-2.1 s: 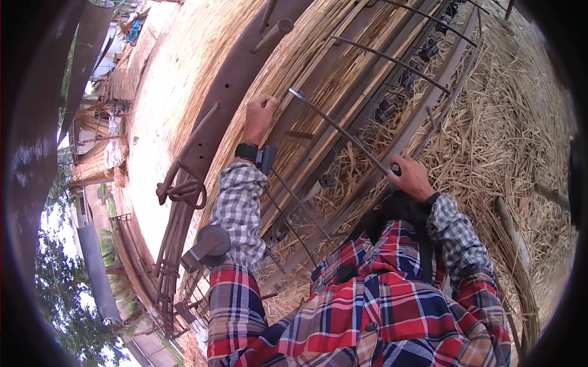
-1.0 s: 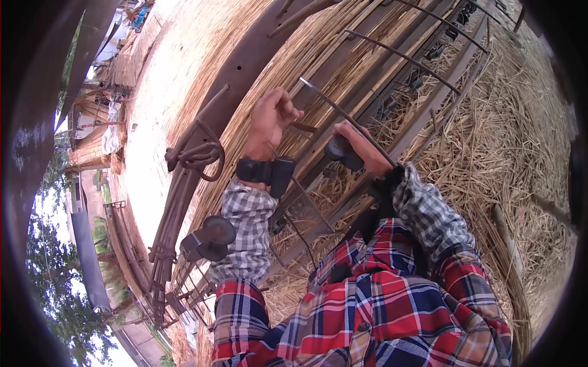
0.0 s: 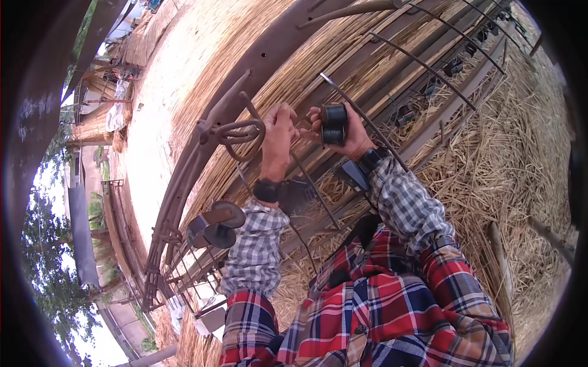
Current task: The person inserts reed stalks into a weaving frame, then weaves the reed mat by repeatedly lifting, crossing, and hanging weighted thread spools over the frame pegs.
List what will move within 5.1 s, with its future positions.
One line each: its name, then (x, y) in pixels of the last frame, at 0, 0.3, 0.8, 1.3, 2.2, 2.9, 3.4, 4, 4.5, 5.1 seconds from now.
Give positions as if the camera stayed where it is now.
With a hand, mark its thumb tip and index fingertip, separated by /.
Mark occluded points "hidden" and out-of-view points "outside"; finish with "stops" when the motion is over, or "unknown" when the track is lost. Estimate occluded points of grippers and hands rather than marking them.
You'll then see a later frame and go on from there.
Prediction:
dark thread spool with metal bracket: (334, 124) (375, 167) (400, 186) (412, 206) (461, 187) (342, 163) (269, 153) stops
green thread spool with red band: hidden hidden hidden hidden hidden hidden hidden (402, 128) (433, 151) (437, 161)
left hand: (287, 104)/(295, 115) (314, 111)/(311, 118) (322, 117)/(318, 113) (331, 114)/(329, 111) (332, 104)/(335, 100) (330, 106)/(333, 102) (316, 114)/(322, 118) (350, 111)/(353, 119) (421, 122)/(415, 115) (424, 119)/(425, 116)
right hand: (338, 101)/(316, 107) (369, 154)/(370, 148) (394, 191)/(399, 184) (406, 211)/(410, 201) (426, 177)/(415, 159) (243, 136)/(223, 86) (366, 84)/(372, 51) (394, 116)/(393, 121) (426, 135)/(418, 123) (428, 156)/(416, 133)

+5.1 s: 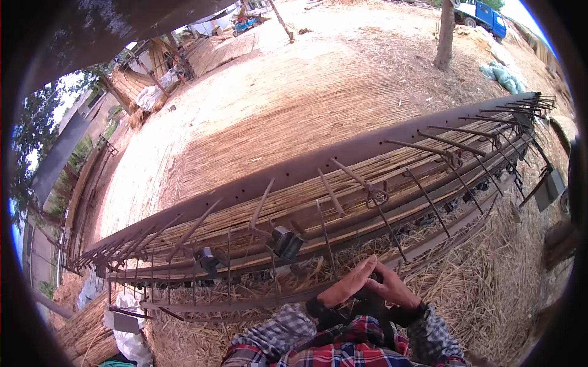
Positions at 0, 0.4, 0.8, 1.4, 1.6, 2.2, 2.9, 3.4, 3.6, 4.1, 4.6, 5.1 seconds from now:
green thread spool with red band: (370, 286) (379, 299) (400, 340) (353, 226) (352, 224) (359, 231) (384, 276) (389, 285) (386, 292) (396, 297) (356, 223) (359, 205)
left hand: (371, 261)/(376, 258) (362, 225)/(365, 220) (358, 220)/(357, 217) (346, 191)/(352, 199) (341, 196)/(352, 199) (340, 191)/(344, 203) (344, 183)/(344, 186) (348, 195)/(353, 192) (350, 201)/(354, 198) (362, 199)/(358, 199) (351, 195)/(356, 201) (337, 206)/(340, 214)
right hand: (365, 282)/(365, 266) (382, 285)/(369, 289) (406, 326)/(389, 329) (362, 216)/(355, 215) (359, 200)/(351, 201) (371, 216)/(356, 214) (380, 275)/(387, 270) (384, 285)/(389, 280) (382, 292)/(388, 286) (391, 295)/(396, 293) (365, 201)/(357, 203) (368, 191)/(360, 191)

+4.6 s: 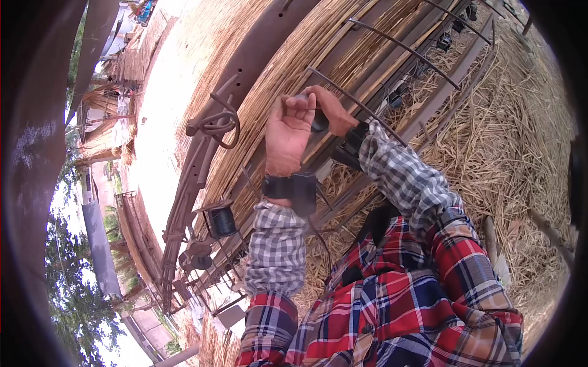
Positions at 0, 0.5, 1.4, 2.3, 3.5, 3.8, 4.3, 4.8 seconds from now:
green thread spool with red band: (317, 117) (306, 96) (397, 188) (441, 245) (274, 139) (279, 128) stops
left hand: (277, 97)/(285, 99) (275, 117)/(282, 124) (320, 111)/(317, 107) (314, 103)/(320, 98) (327, 113)/(326, 100) (324, 121)/(321, 110) (357, 79)/(356, 78) (406, 94)/(417, 96)
right hand: (308, 87)/(303, 95) (306, 74)/(289, 82) (390, 190)/(392, 183) (414, 246)/(420, 225) (250, 144)/(217, 97) (357, 104)/(351, 60) (373, 84)/(373, 89) (419, 120)/(407, 108)

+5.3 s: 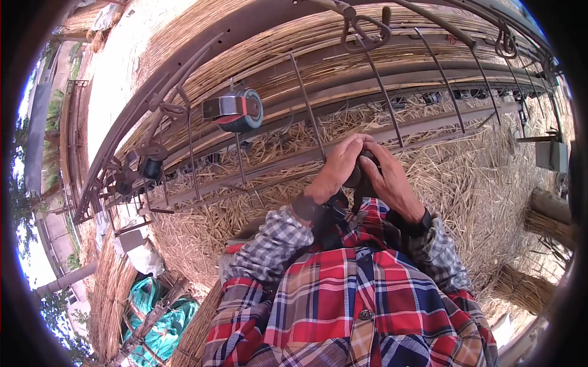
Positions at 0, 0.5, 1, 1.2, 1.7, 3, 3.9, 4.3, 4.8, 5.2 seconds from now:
dark thread spool with metal bracket: (362, 171) (363, 169) (365, 187) (369, 209) (372, 234) (345, 49) (367, 136) (369, 153) (378, 167) (353, 110)
left hand: (360, 139)/(372, 141) (363, 133)/(380, 137) (346, 90)/(353, 73) (337, 89)/(345, 82) (348, 73)/(346, 71) (311, 42)/(324, 40) (330, 33)/(324, 41) (323, 46)/(326, 45) (331, 52)/(330, 50) (345, 44)/(343, 59)
right hand: (364, 161)/(364, 144) (359, 159)/(364, 142) (367, 154)/(351, 166) (367, 178)/(352, 190) (379, 201)/(357, 209) (350, 40)/(335, 37) (361, 135)/(369, 128) (360, 153)/(371, 144) (369, 169)/(379, 157) (364, 89)/(358, 94)

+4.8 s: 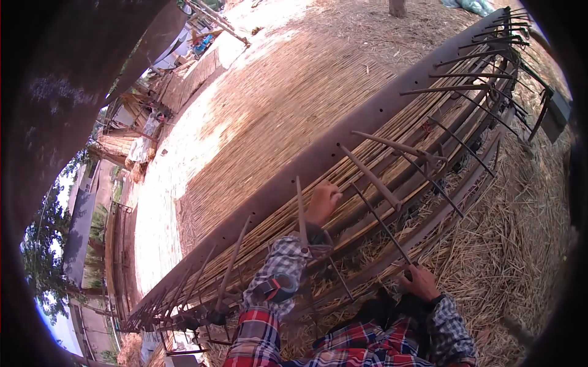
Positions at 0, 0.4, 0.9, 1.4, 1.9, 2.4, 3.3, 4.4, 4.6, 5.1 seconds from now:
dark thread spool with metal bracket: (409, 274) (370, 242) (340, 210) (338, 211) (336, 207) (340, 207) (382, 256) (401, 292) (401, 311) (403, 325)
left hand: (339, 199)/(338, 197) (344, 194)/(347, 206) (317, 216)/(327, 218) (320, 218)/(319, 226) (319, 219)/(325, 210) (317, 217)/(328, 206) (347, 221)/(344, 218) (353, 224)/(352, 222) (357, 226)/(357, 217) (374, 248)/(375, 242)
right hand: (400, 280)/(407, 266) (373, 222)/(370, 227) (347, 193)/(338, 202) (348, 192)/(335, 200) (344, 192)/(334, 197) (342, 197)/(335, 199) (376, 254)/(379, 244) (392, 298)/(404, 288) (393, 317)/(406, 304) (400, 336)/(413, 320)

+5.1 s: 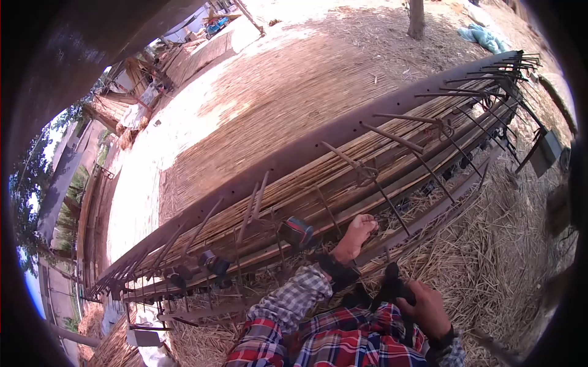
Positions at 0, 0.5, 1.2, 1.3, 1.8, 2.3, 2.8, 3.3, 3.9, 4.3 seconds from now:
dark thread spool with metal bracket: (403, 292) (418, 193) (375, 194) (373, 185) stops
dark thread spool with gray ends: hidden hidden hidden hidden hidden (433, 220) (431, 222) (426, 230) (438, 230) (448, 241)
left hand: (374, 222)/(374, 219) (378, 226)/(370, 220) (376, 225)/(376, 218) (379, 224)/(379, 217) (399, 180)/(393, 179) (424, 203)/(424, 206) (426, 198)/(431, 201) (426, 202)/(425, 209) (404, 177)/(408, 168) (399, 177)/(397, 173)
right hand: (399, 304)/(410, 289) (402, 183)/(405, 174) (367, 211)/(377, 162) (377, 205)/(383, 161) (399, 191)/(397, 197) (430, 205)/(425, 208) (433, 210)/(432, 209) (424, 218)/(424, 210) (437, 213)/(426, 221) (447, 227)/(435, 235)

